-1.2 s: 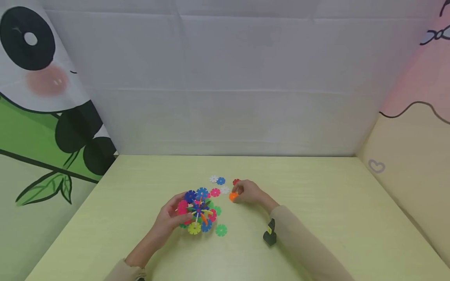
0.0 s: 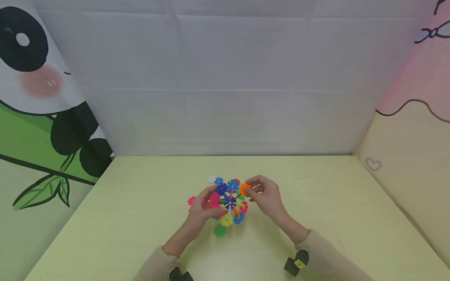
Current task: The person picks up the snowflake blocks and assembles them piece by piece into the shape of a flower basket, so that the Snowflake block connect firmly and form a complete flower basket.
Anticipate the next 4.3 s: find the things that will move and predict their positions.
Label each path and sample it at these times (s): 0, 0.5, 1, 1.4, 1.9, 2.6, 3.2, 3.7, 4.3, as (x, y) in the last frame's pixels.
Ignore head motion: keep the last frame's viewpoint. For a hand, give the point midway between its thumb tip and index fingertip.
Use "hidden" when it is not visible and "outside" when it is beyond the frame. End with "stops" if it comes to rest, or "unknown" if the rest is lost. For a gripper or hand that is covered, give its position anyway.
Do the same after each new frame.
multicolored snowflake block basket: (229, 202) (229, 201) (230, 200) (233, 208) (226, 211) (191, 213) (203, 211) (217, 209) (231, 205)
dark blue snowflake block: (221, 189) (222, 189) (223, 187) (220, 202) (213, 207) (176, 211) (189, 208) (201, 205) (216, 201)
light blue snowflake block: (233, 185) (233, 184) (233, 182) (226, 191) (218, 196) (181, 201) (193, 199) (206, 194) (222, 191)
orange snowflake block: (245, 189) (243, 189) (242, 187) (238, 189) (230, 193) (193, 196) (205, 195) (218, 190) (234, 188)
red snowflake block: (235, 183) (235, 183) (235, 183) (235, 183) (235, 183) (235, 183) (236, 185) (245, 190) (246, 193)
left hand: (217, 196) (220, 195) (221, 193) (218, 195) (213, 201) (176, 205) (188, 203) (200, 199) (215, 196)
right hand: (238, 188) (236, 188) (236, 186) (234, 189) (227, 189) (228, 181) (230, 185) (237, 189) (239, 190)

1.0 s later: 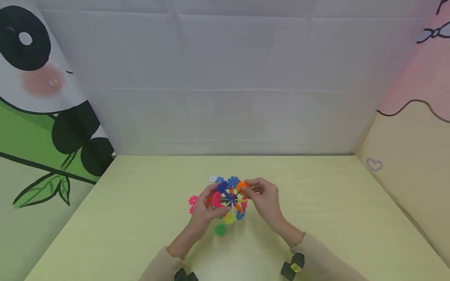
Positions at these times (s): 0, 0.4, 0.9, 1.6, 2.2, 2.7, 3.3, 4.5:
multicolored snowflake block basket: (230, 200) (233, 207) (226, 211) (191, 212) (203, 211) (217, 208) (231, 205) (227, 209)
dark blue snowflake block: (223, 187) (220, 201) (213, 207) (176, 210) (189, 208) (201, 204) (216, 201) (213, 206)
light blue snowflake block: (233, 182) (226, 191) (218, 196) (181, 201) (193, 198) (206, 194) (222, 191) (219, 195)
orange snowflake block: (243, 187) (238, 189) (230, 193) (193, 196) (205, 194) (218, 190) (235, 188) (232, 193)
red snowflake block: (235, 183) (235, 183) (235, 183) (235, 182) (237, 185) (245, 189) (246, 193) (240, 192)
left hand: (221, 193) (218, 194) (213, 200) (176, 204) (189, 203) (200, 199) (215, 196) (222, 197)
right hand: (236, 186) (234, 188) (227, 189) (228, 181) (231, 185) (237, 189) (239, 190) (232, 192)

